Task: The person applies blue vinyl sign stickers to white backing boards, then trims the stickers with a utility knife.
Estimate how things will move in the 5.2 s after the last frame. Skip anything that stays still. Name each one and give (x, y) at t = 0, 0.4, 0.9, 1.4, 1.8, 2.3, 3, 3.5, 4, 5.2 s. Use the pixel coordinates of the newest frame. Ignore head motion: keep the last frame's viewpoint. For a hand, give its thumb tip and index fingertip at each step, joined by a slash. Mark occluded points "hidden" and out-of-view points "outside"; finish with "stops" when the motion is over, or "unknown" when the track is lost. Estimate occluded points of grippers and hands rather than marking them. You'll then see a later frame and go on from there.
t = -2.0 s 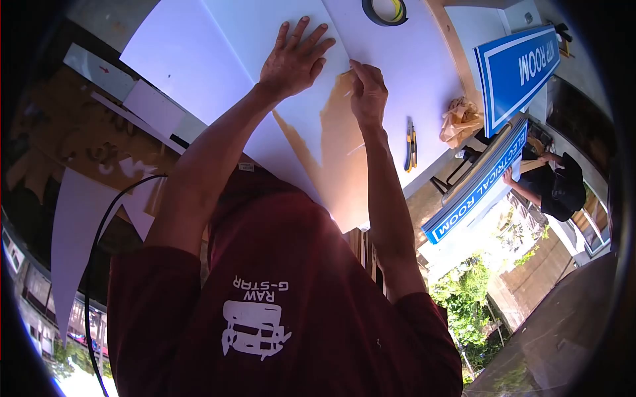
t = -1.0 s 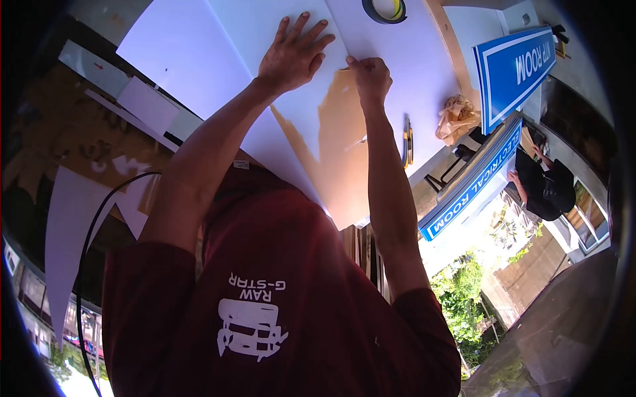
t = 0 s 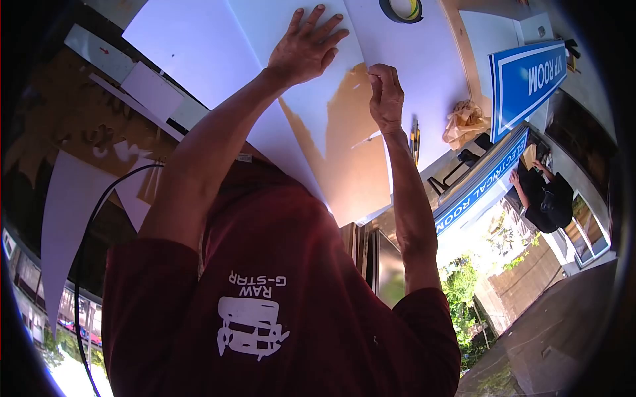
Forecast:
right hand: (371, 77)/(370, 72) (358, 82)/(352, 73) (355, 193)/(349, 190) (461, 136)/(459, 136) (471, 144)/(469, 138) (349, 60)/(370, 68) (354, 63)/(365, 65) (363, 65)/(369, 67) (354, 78)/(363, 61) (366, 78)/(364, 63)

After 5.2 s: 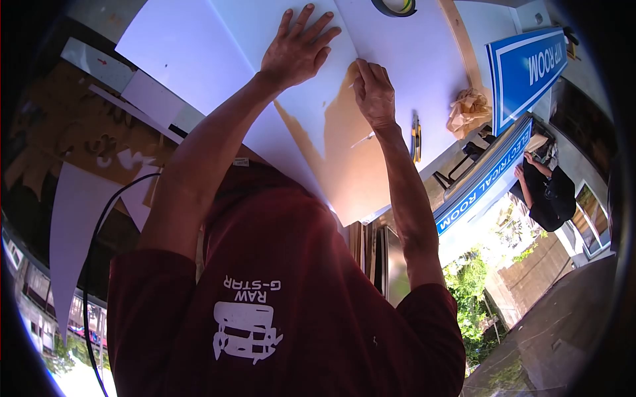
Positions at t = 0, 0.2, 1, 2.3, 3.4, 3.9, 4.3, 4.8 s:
large torn piece of brown backing paper: (341, 107) (342, 107) (343, 106) (343, 115) (362, 153) (352, 189) (386, 258) (504, 164)
right hand: (361, 76)/(357, 60) (360, 76)/(357, 63) (363, 66)/(362, 59) (369, 105)/(362, 100) (364, 147)/(367, 151) (363, 221)/(361, 216) (386, 266)/(390, 263) (504, 157)/(513, 151)

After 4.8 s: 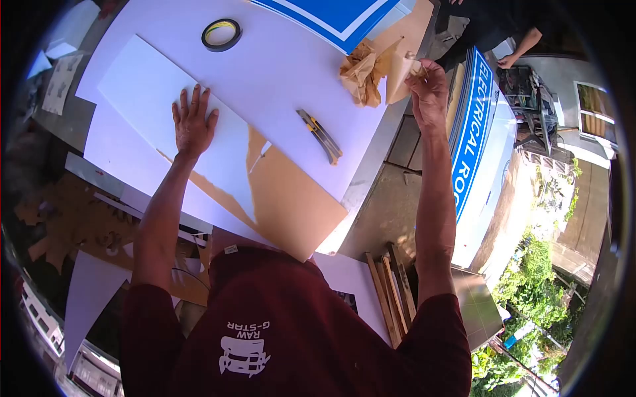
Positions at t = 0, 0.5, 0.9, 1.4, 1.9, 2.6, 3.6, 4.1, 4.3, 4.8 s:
large torn piece of brown backing paper: (400, 75) (391, 67) (352, 68) hidden hidden hidden hidden hidden hidden hidden
narrow strip of brown backing paper: (209, 188) (209, 188) (209, 188) (209, 188) (209, 188) (209, 188) (199, 173) (196, 173) stops
left hand: (215, 109)/(207, 88) (217, 108)/(210, 87) (182, 106)/(180, 89) (149, 111)/(148, 97) (149, 114)/(147, 98) (151, 113)/(148, 97) (151, 110)/(150, 94) (157, 109)/(149, 96) (168, 113)/(149, 101) (168, 113)/(150, 101)
right hand: (405, 71)/(418, 59) (382, 71)/(385, 67) (258, 145)/(251, 137) (168, 169)/(156, 149) (166, 167)/(154, 146) (167, 167)/(155, 151) (210, 191)/(210, 186) (178, 187)/(166, 166) (178, 189)/(167, 167) (185, 192)/(174, 178)

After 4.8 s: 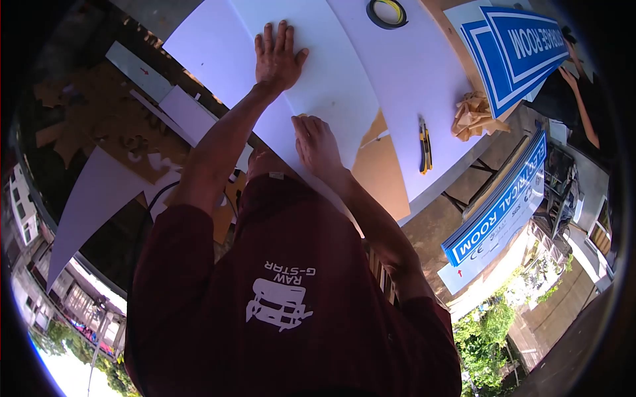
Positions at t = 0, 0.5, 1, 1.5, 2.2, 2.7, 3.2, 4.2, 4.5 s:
blue STORAGE ROOM sign: (529, 42) (529, 42) (529, 42) (529, 42) (549, 43) (540, 32) (532, 53) outside outside
narrow strip of brown backing paper: (303, 118) (339, 178) (453, 262) (506, 144) hidden hidden hidden hidden hidden
right hand: (300, 139)/(295, 119) (361, 211)/(353, 200) (442, 260)/(447, 256) (482, 135)/(486, 128) (536, 135)/(528, 125) (534, 68)/(531, 76) (546, 88)/(537, 71) (479, 165)/(499, 106) outside

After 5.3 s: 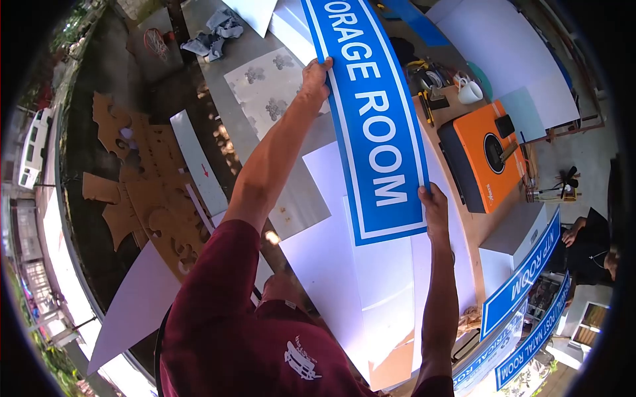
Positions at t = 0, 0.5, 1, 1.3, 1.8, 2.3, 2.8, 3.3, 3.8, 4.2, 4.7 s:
blue STORAGE ROOM sign: (366, 89) (350, 67) (350, 53) (369, 112) (369, 112) (369, 112) (369, 112) hidden hidden hidden hidden
left hand: (331, 57)/(330, 57) (344, 105)/(338, 112) (360, 123)/(362, 130) (348, 161)/(350, 165) (395, 306)/(405, 298) (408, 305)/(414, 294) (407, 305)/(413, 293) (407, 304)/(413, 294) (403, 301)/(410, 291) (403, 301)/(411, 294) (407, 311)/(414, 303)
right hand: (417, 187)/(417, 183) (413, 138)/(411, 136) (408, 119)/(412, 121) (440, 187)/(439, 180) (420, 333)/(417, 336) (412, 324)/(411, 336) (414, 325)/(412, 337) (411, 336)/(420, 324) (387, 337)/(395, 328) (386, 339)/(390, 332) (414, 338)/(416, 333)

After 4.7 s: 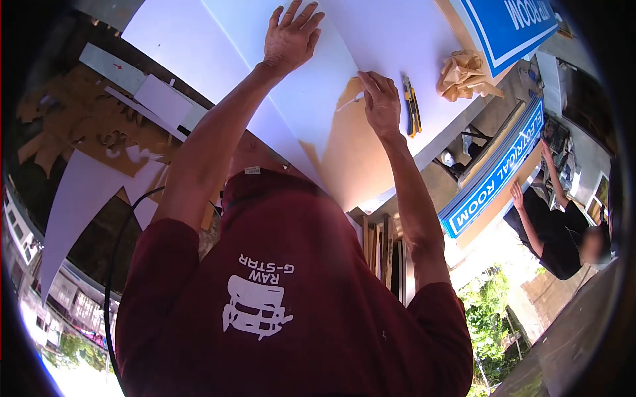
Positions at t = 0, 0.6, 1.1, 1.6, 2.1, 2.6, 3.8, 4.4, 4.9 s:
small scrap of brown backing paper: (351, 90) (351, 99) (463, 102) (463, 88) hidden hidden hidden hidden hidden
left hand: (318, 30)/(322, 13) (335, 58)/(335, 36) (336, 58)/(339, 38) unknown
right hand: (366, 88)/(362, 74) (367, 106)/(368, 106) (465, 102)/(463, 107) (466, 81)/(467, 80) (357, 114)/(367, 93) (361, 114)/(368, 94) (360, 121)/(365, 99) (361, 122)/(364, 101) (363, 119)/(357, 105)

